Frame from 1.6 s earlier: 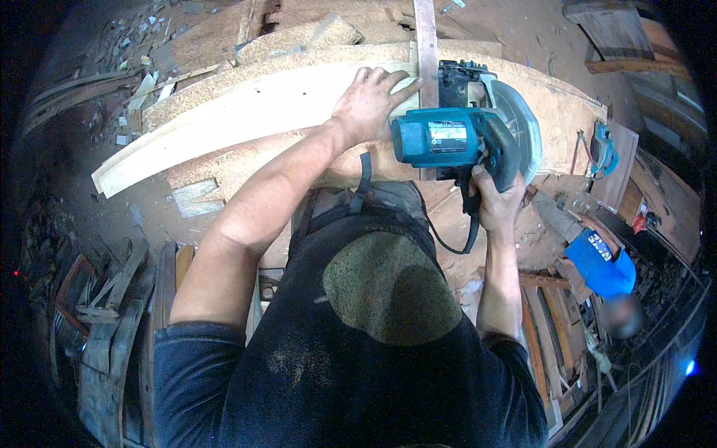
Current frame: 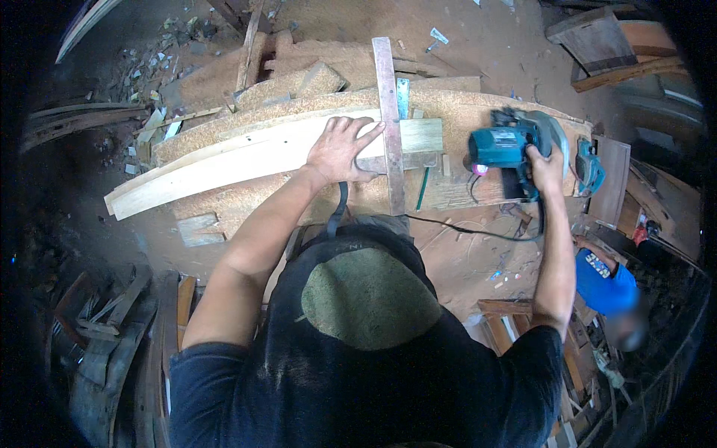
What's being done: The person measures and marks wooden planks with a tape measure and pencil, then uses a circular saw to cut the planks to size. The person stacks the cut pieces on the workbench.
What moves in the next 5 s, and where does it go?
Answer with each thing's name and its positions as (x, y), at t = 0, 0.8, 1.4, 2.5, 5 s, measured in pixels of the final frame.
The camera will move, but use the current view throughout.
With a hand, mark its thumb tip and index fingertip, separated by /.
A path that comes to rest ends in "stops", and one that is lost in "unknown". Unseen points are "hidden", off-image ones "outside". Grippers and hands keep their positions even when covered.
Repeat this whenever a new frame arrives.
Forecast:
teal circular saw: (519, 148) (523, 165) stops
long pale wooden plank: (263, 151) (262, 145) (268, 129) (243, 127) (244, 116)
cross-shaped wooden saw guide: (390, 123) (384, 120) (468, 158) (460, 163) (460, 163)
left hand: (370, 177)/(381, 125) (360, 176)/(367, 124) (250, 176)/(247, 134) (137, 179)/(149, 165) unknown
right hand: (527, 146)/(533, 143) (370, 197)/(401, 164) (438, 186)/(458, 182) (405, 137)/(418, 128) (455, 163)/(472, 151)

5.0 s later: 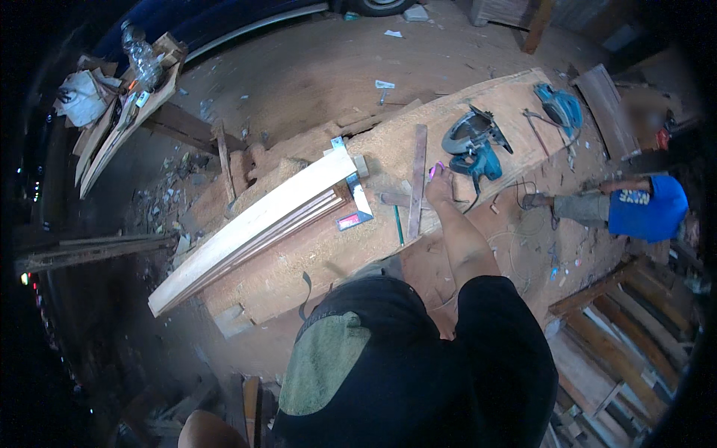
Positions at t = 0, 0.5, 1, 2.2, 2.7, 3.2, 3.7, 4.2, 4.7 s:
pink tape measure: (436, 171) (433, 175) (283, 279) (204, 264) (198, 289) (206, 288) (318, 225) (370, 180) (370, 173)
right hand: (429, 183)/(439, 163) (426, 178)/(434, 165) (283, 282)/(286, 267) (214, 260)/(219, 251) (207, 282)/(215, 271) (217, 284)/(224, 269) (333, 230)/(329, 207) (367, 188)/(369, 164) (364, 182)/(364, 158)

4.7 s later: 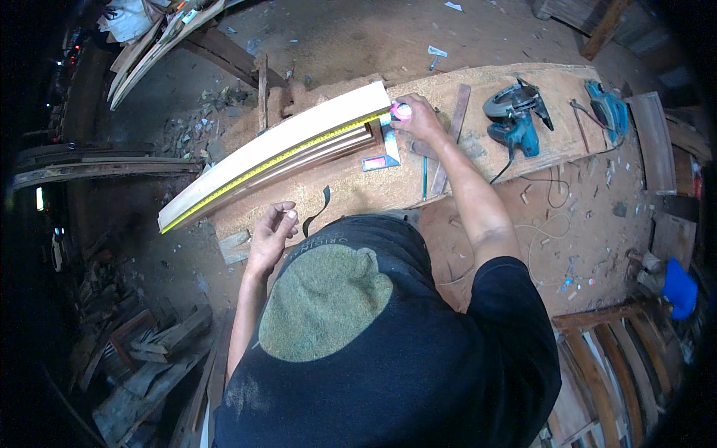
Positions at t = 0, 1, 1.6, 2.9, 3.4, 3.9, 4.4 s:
pink tape measure: (401, 111) (355, 177) (351, 109) (403, 88) (403, 100) (406, 99) (409, 96)
green pencil: (425, 177) (425, 177) (425, 177) (425, 177) (425, 177) (418, 174) (421, 130)
left hand: (294, 213)/(292, 207) (285, 215)/(287, 216) (281, 212)/(282, 211) (358, 97)/(356, 86) (383, 101)/(385, 95) stops
right hand: (394, 124)/(398, 100) (352, 187)/(347, 179) (345, 120)/(345, 114) (394, 102)/(398, 88) (427, 155)/(432, 155) (423, 179)/(426, 176) (413, 121)/(410, 128)

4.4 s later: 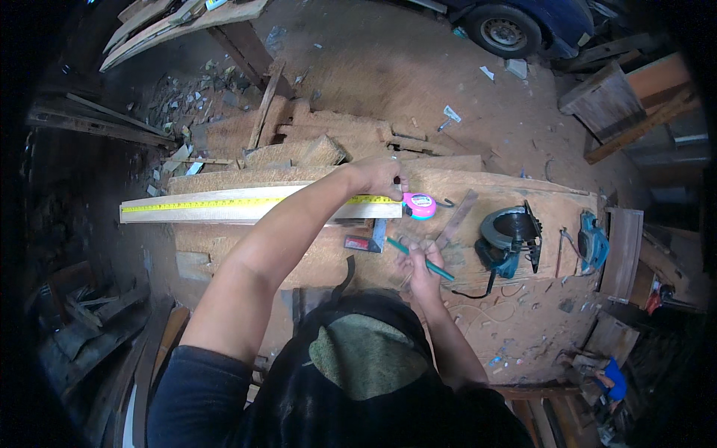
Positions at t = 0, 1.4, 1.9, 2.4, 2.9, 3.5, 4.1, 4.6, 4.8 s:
pink tape measure: (420, 205) (421, 206) (422, 204) (422, 204) (420, 203) (420, 207) (349, 255) (295, 276) (301, 277)
green pencil: (420, 259) (408, 243) (408, 242) (409, 241) (406, 240) (451, 249) (371, 233) (387, 232) (379, 232)
left hand: (398, 202)/(400, 191) (400, 203)/(402, 193) (401, 205)/(403, 194) (400, 203)/(402, 192) (398, 202)/(400, 189) (397, 203)/(400, 192) (348, 274)/(348, 229) (315, 288)/(294, 266) (318, 288)/(297, 269)
right hand: (415, 243)/(409, 248) (395, 220)/(401, 211) (395, 219)/(402, 210) (393, 219)/(401, 210) (394, 217)/(400, 208) (440, 233)/(432, 228) (355, 250)/(366, 226) (375, 243)/(387, 241) (366, 247)/(383, 243)

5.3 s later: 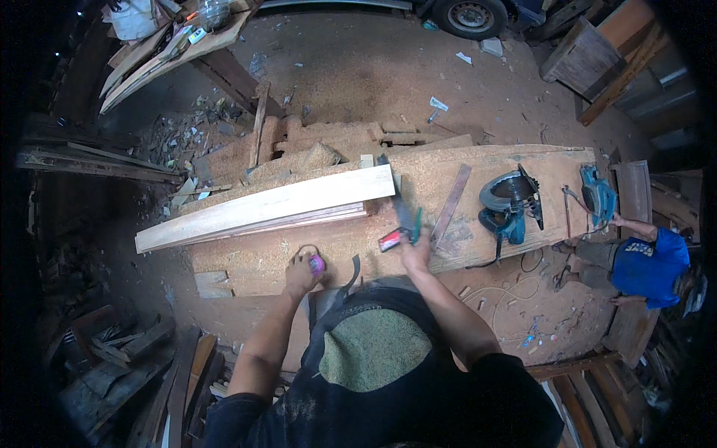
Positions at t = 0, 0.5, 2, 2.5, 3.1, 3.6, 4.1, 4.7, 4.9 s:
long pale wooden plank: (263, 205) (267, 202) hidden (278, 200) (279, 199) (287, 193) (304, 179) stops
green pencil: (417, 224) (405, 226) (416, 188) (409, 214) (432, 171) (399, 257) (378, 265) (372, 264) (372, 264)
metal try square with red label: (401, 211) (374, 173) hidden (373, 162) (374, 161) (428, 202) (383, 225) (390, 222) (390, 222)
left hand: (324, 272)/(309, 253) (356, 202)/(350, 171) unknown
right hand: (401, 235)/(412, 228) (386, 227)/(395, 221) (407, 179)/(407, 176) (399, 204)/(398, 203) (410, 165)/(411, 167) (401, 242)/(398, 241) (371, 262)/(378, 261) (420, 254)/(438, 249) (423, 252)/(441, 247)

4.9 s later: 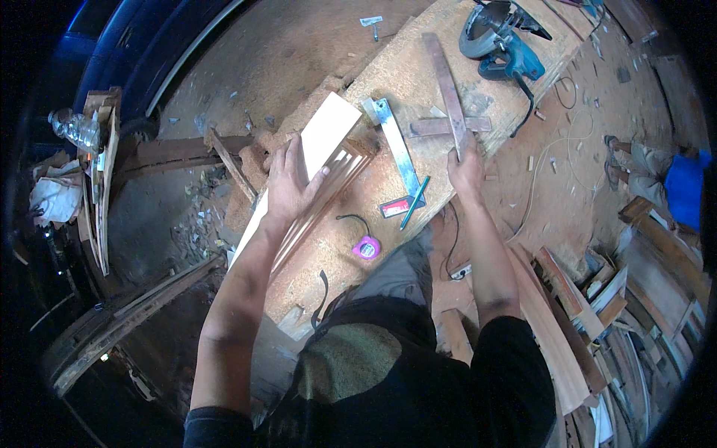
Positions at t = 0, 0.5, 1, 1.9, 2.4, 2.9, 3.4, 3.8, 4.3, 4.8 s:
teal circular saw: (502, 40) (502, 40) (502, 37) (445, 113) (375, 162) (396, 151) (394, 152) (387, 149) (375, 139) (357, 128)
long pale wooden plank: (286, 174) (284, 179) (275, 194) (267, 201) (269, 201) (283, 173) (281, 176) (275, 181) (248, 240) (248, 239)
cross-shaped wooden saw guide: (450, 96) (293, 157) (280, 152) (287, 149) (298, 145) (289, 148) (284, 147) (281, 144) (278, 135) (267, 124)
left hand: (323, 170)/(293, 137) (322, 218)/(289, 168) (320, 214)/(294, 170) (323, 204)/(285, 157) (317, 200)/(282, 157) (303, 195)/(279, 162) (302, 197)/(278, 163) (303, 199)/(279, 164) (309, 208)/(283, 170) (304, 200)/(276, 161)
right hand: (453, 151)/(467, 132) (347, 219)/(349, 184) (488, 79)/(491, 76) (459, 145)/(463, 123) (351, 252)/(356, 209) (345, 258)/(353, 216) (337, 254)/(342, 203) (325, 250)/(332, 193) (314, 238)/(323, 184) (297, 219)/(307, 179)

